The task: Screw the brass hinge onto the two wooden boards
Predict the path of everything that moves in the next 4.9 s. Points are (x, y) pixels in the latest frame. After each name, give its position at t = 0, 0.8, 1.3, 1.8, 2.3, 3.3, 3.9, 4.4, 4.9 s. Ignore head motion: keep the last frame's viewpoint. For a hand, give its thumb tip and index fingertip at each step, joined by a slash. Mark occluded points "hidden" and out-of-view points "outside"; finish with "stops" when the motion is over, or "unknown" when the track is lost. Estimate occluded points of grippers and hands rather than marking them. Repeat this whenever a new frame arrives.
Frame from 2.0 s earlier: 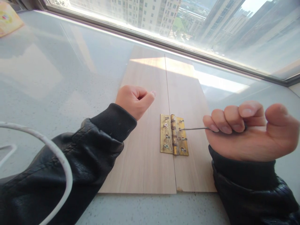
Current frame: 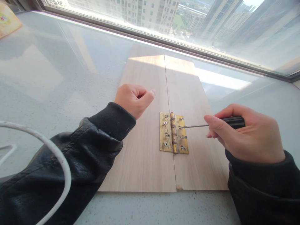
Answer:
black-handled screwdriver: (213, 124) (215, 113) (217, 113) (210, 118) (210, 117) (209, 118) (209, 118) (209, 117) (205, 117)
left hand: (151, 92)/(136, 103) (151, 94)/(135, 104) (152, 96)/(135, 105) (152, 94)/(136, 105) (153, 95)/(137, 105) (155, 97)/(137, 105) (155, 97)/(138, 105) (154, 97)/(137, 105) (155, 104)/(154, 105)
right hand: (205, 115)/(215, 125) (210, 111)/(215, 110) (212, 110)/(216, 111) (210, 114)/(213, 116) (209, 113)/(214, 116) (208, 113)/(213, 117) (208, 113)/(213, 117) (208, 112)/(212, 115) (205, 113)/(207, 116)

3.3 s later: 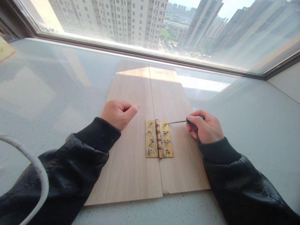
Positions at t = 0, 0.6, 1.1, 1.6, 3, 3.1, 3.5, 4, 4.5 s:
black-handled screwdriver: (188, 121) (188, 121) (188, 120) (185, 120) (190, 148) (191, 150) (191, 150) (198, 140) (187, 121)
left hand: (137, 106)/(120, 115) (137, 107)/(121, 116) (136, 107)/(120, 116) (138, 113)/(138, 114) (141, 120)/(144, 118) stops
right hand: (187, 116)/(192, 119) (187, 116)/(192, 120) (187, 115)/(191, 118) (184, 116)/(187, 119) (185, 148)/(189, 151) (186, 148)/(191, 151) (188, 147)/(193, 153) (191, 135)/(195, 139) (185, 119)/(187, 120)

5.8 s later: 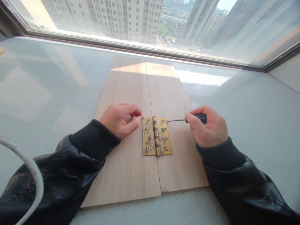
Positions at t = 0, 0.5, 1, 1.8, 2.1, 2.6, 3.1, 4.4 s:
left hand: (139, 117)/(140, 119) (138, 116)/(140, 119) (138, 117)/(140, 119) (138, 117)/(140, 119) (139, 117)/(140, 119) (138, 116)/(139, 119) (141, 121)/(144, 126) (142, 132)/(131, 130)

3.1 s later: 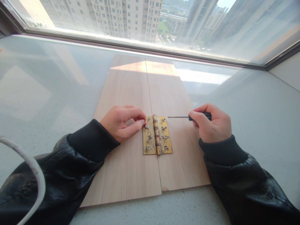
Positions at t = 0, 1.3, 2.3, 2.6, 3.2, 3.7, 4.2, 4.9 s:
black-handled screwdriver: (191, 117) (191, 121) (190, 123) (191, 122) (191, 121) (195, 116) (189, 119) (188, 122)
left hand: (141, 120)/(144, 125) (143, 131)/(131, 129) (142, 129)/(130, 129) (141, 129)/(129, 128) (138, 117)/(123, 124) stops

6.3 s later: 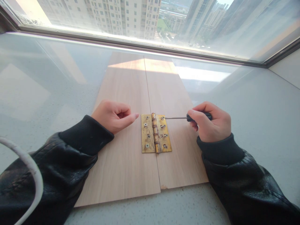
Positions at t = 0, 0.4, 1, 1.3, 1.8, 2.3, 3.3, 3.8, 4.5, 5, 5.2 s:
black-handled screwdriver: (189, 117) (191, 115) (190, 118) (192, 115) (190, 117) (191, 116) (187, 117) (190, 117) (195, 125) (195, 129) (195, 129)
right hand: (189, 110)/(192, 116) (191, 108)/(193, 114) (189, 111)/(192, 115) (192, 108)/(194, 113) (191, 110)/(193, 116) (191, 108)/(194, 114) (187, 111)/(190, 116) (190, 110)/(192, 115) (193, 112)/(196, 122) (195, 112)/(195, 126) (196, 111)/(196, 126)

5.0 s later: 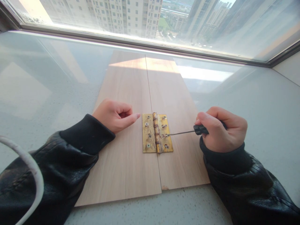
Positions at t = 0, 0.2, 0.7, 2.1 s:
black-handled screwdriver: (198, 129) (198, 129) (194, 131) (189, 133)
right hand: (198, 112)/(198, 127) (198, 111)/(198, 126) (191, 114)/(194, 130) (196, 116)/(182, 118)

